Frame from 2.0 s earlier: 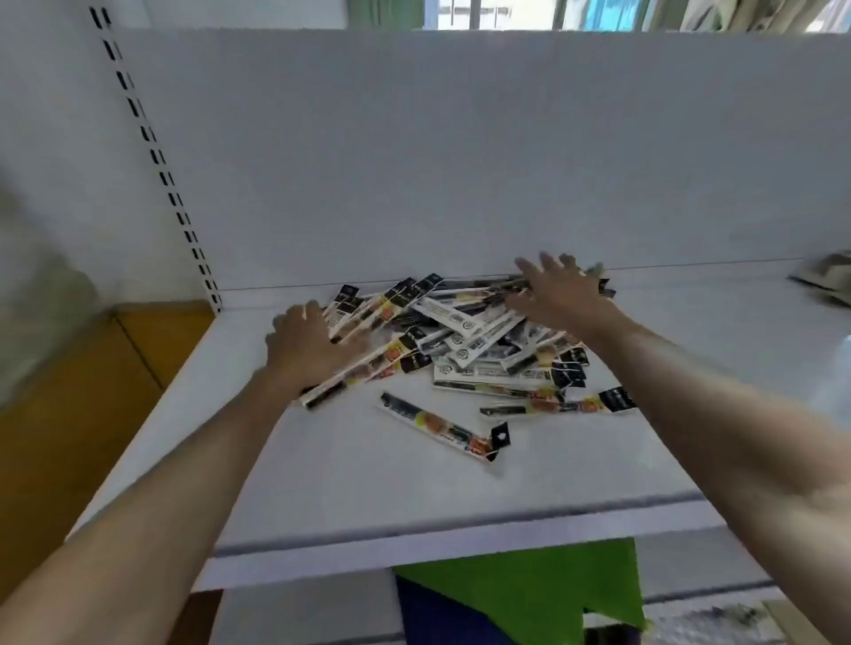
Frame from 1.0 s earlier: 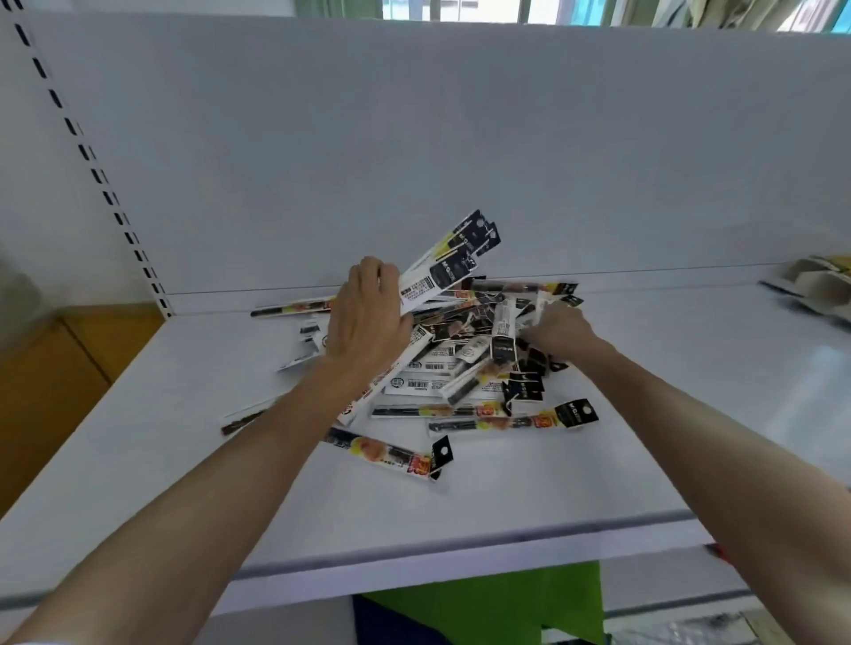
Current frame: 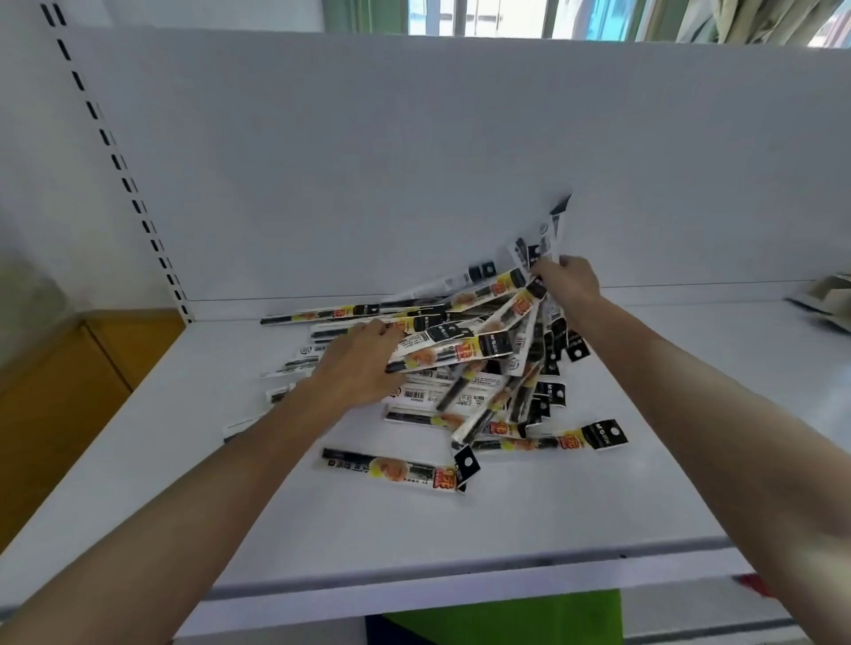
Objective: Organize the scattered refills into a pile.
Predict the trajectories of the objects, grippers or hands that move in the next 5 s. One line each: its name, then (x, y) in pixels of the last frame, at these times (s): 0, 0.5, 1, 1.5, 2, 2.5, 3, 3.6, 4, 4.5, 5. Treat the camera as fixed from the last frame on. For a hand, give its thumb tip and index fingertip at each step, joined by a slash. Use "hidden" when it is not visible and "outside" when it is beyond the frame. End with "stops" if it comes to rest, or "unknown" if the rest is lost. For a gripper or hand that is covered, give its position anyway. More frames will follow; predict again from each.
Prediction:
pile of packaged pen refills: (459, 352) (430, 368) (425, 390) (428, 355) (444, 354) (424, 353) (421, 359) (439, 359) (429, 359) (426, 361) (437, 373)
left hand: (404, 367)/(403, 325) (416, 379)/(392, 348) (400, 485)/(363, 352) (403, 390)/(352, 303) (459, 423)/(429, 319) (426, 413)/(389, 334) (401, 413)/(367, 347) (425, 409)/(422, 355) (378, 407)/(380, 365) (433, 413)/(434, 364) (486, 438)/(432, 354)
right hand: (539, 263)/(536, 270) (385, 279)/(371, 242) (395, 418)/(377, 311) (459, 390)/(459, 306) (560, 354)/(555, 336) (482, 369)/(475, 338) (509, 316)/(514, 312) (489, 291)/(500, 301) (500, 337)/(524, 344) (487, 298)/(489, 273) (462, 325)/(459, 298)

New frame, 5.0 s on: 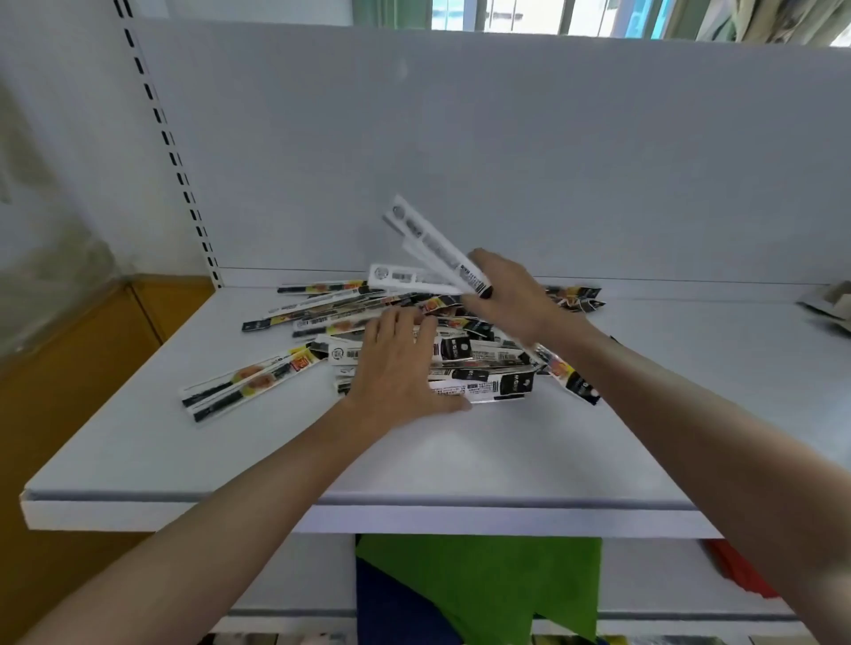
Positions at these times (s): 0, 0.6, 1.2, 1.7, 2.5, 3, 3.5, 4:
pile of packaged pen refills: (432, 339) (438, 347) (442, 352) (447, 347) (435, 358) (435, 360) (442, 362) (474, 367)
left hand: (471, 399)/(429, 323) (291, 371)/(271, 328) (218, 313)/(205, 314) (489, 422)/(463, 323) (349, 324)/(348, 270) (357, 305)/(351, 289) (318, 251)/(306, 232) (502, 379)/(486, 302)
right hand: (457, 297)/(457, 273) (507, 370)/(517, 321) (542, 345)/(539, 339) (455, 319)/(447, 305) (446, 317)/(457, 263) (442, 313)/(454, 285) (510, 278)/(517, 263) (475, 287)/(480, 282)

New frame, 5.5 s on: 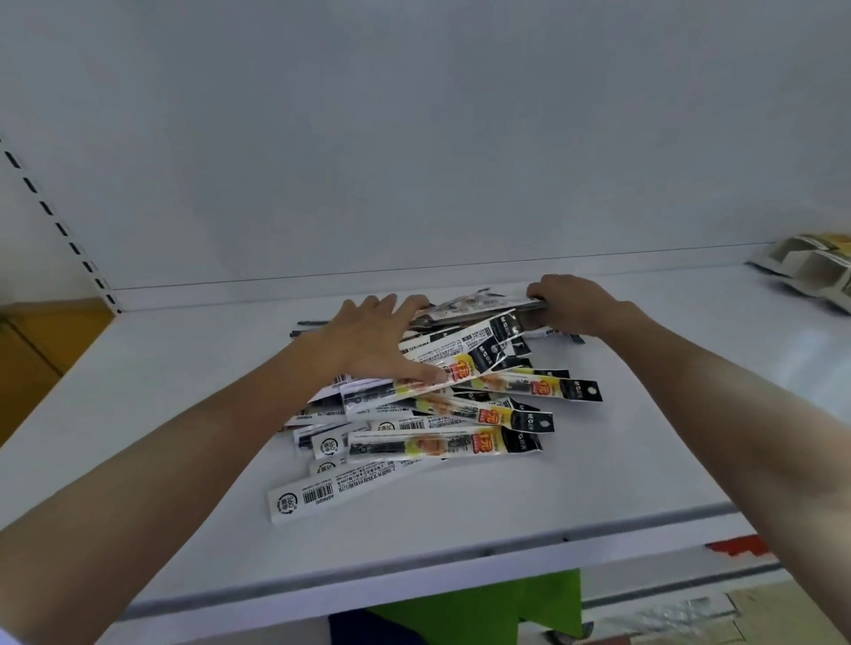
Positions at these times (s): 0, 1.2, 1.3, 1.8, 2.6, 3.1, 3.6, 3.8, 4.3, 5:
pile of packaged pen refills: (432, 386) (425, 400) (420, 398) (413, 409) (414, 374) (407, 383) (411, 383) (409, 376) (423, 346) (393, 365)
left hand: (445, 381)/(428, 301) (437, 361)/(347, 327) (444, 352)/(351, 328) (464, 435)/(396, 317) (453, 376)/(375, 301) (471, 331)/(385, 295) (455, 377)/(397, 293) (439, 377)/(418, 292) (414, 370)/(448, 294) (289, 329)/(257, 299)
right hand: (526, 312)/(540, 308) (521, 390)/(532, 409) (486, 343)/(523, 362) (455, 320)/(449, 329) (479, 325)/(486, 340) (442, 331)/(449, 341) (436, 325)/(457, 323) (449, 305)/(471, 330) (523, 270)/(516, 289) (435, 301)/(442, 280)

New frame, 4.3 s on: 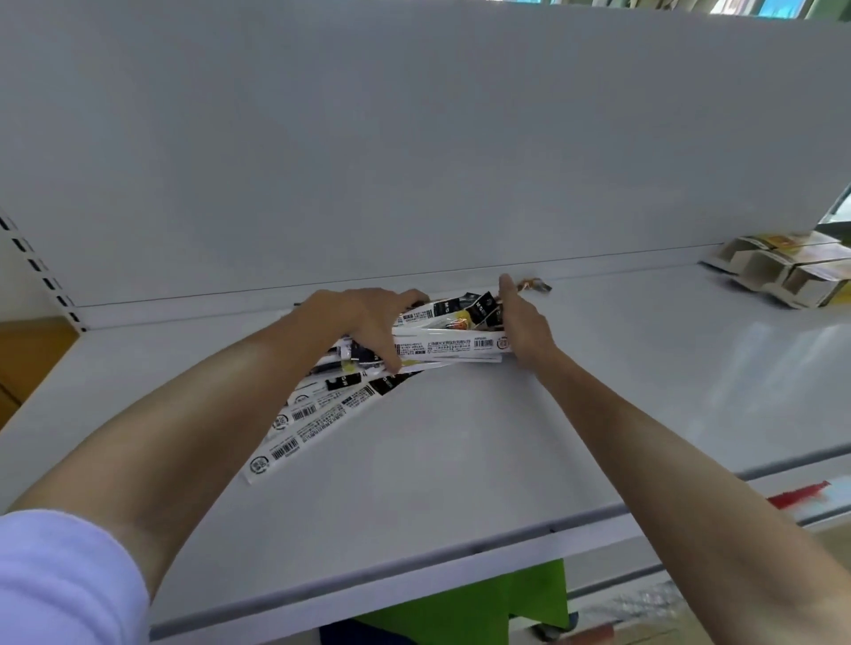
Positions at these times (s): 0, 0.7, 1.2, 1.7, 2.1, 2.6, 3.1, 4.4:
pile of packaged pen refills: (406, 352) (377, 373) (366, 381) (368, 387) (381, 397) (390, 387) (376, 360) (383, 367)
left hand: (398, 377)/(428, 300) (274, 341)/(237, 312) (291, 307)/(302, 327) (359, 315)/(343, 320) (426, 450)/(372, 325) (429, 427)/(381, 326) (363, 409)/(370, 314) (277, 307)/(267, 303)
right hand: (500, 275)/(492, 294) (416, 308)/(422, 287) (393, 304)/(389, 311) (404, 300)/(396, 314) (424, 292)/(419, 310) (430, 285)/(428, 313) (535, 300)/(518, 289) (453, 251)/(459, 230)

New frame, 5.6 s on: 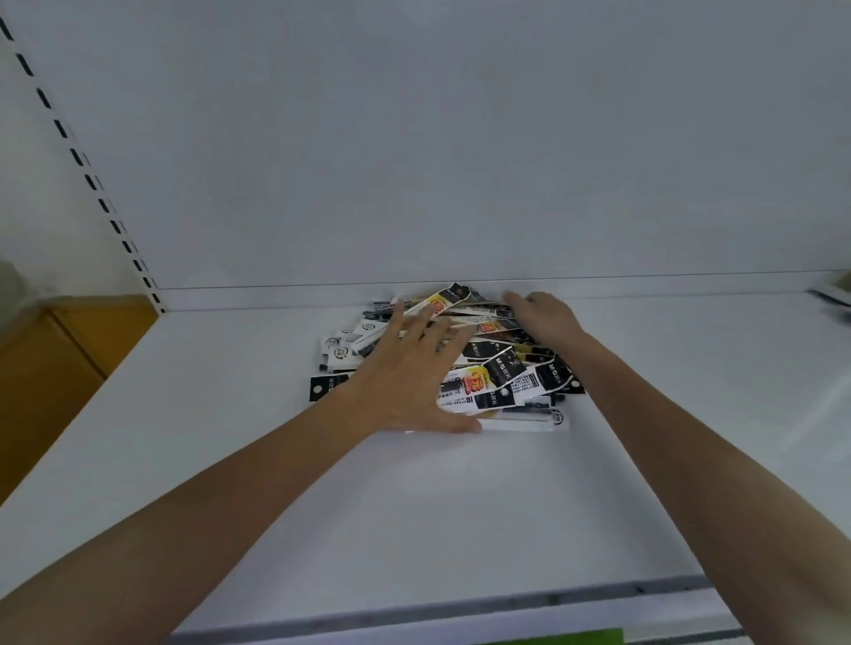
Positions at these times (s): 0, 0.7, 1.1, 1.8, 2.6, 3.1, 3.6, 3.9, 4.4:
pile of packaged pen refills: (445, 362) (438, 375) (430, 372) (436, 388) (462, 372) (437, 376) (445, 384) (440, 388) (433, 374)
left hand: (483, 422)/(473, 315) (399, 453)/(365, 326) (302, 297)/(300, 291) (415, 300)/(395, 258) (472, 305)/(434, 332) (463, 353)/(381, 362) (515, 366)/(425, 298) (516, 510)/(455, 343) (472, 413)/(421, 301)
right hand: (503, 293)/(518, 315) (460, 369)/(488, 306) (467, 348)/(493, 294) (436, 406)/(468, 308) (439, 374)/(446, 388) (452, 346)/(462, 368) (462, 302)/(460, 300) (458, 274)/(439, 290) (440, 293)/(440, 303)

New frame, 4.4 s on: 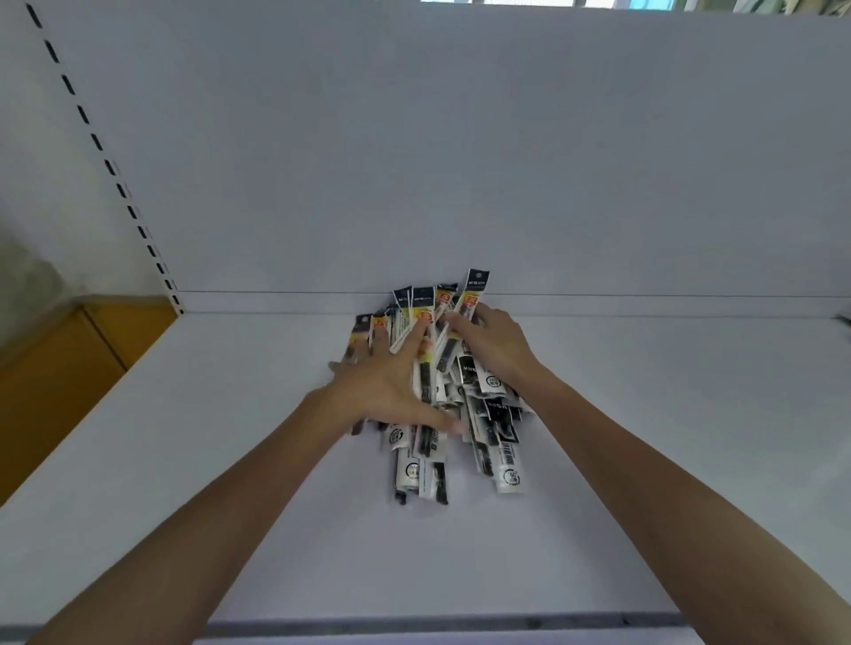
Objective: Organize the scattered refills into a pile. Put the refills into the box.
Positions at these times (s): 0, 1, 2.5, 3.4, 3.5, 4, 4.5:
small bunch of packaged pen refills: hidden (401, 354) (410, 329) outside outside outside outside
single packaged pen refill: hidden (460, 351) (459, 328) outside outside outside outside
left hand: (466, 427)/(423, 313) (415, 368)/(403, 360) (419, 314)/(411, 322) outside outside outside outside
right hand: (441, 306)/(443, 315) (446, 328)/(451, 336) (433, 295)/(414, 314) outside outside outside outside

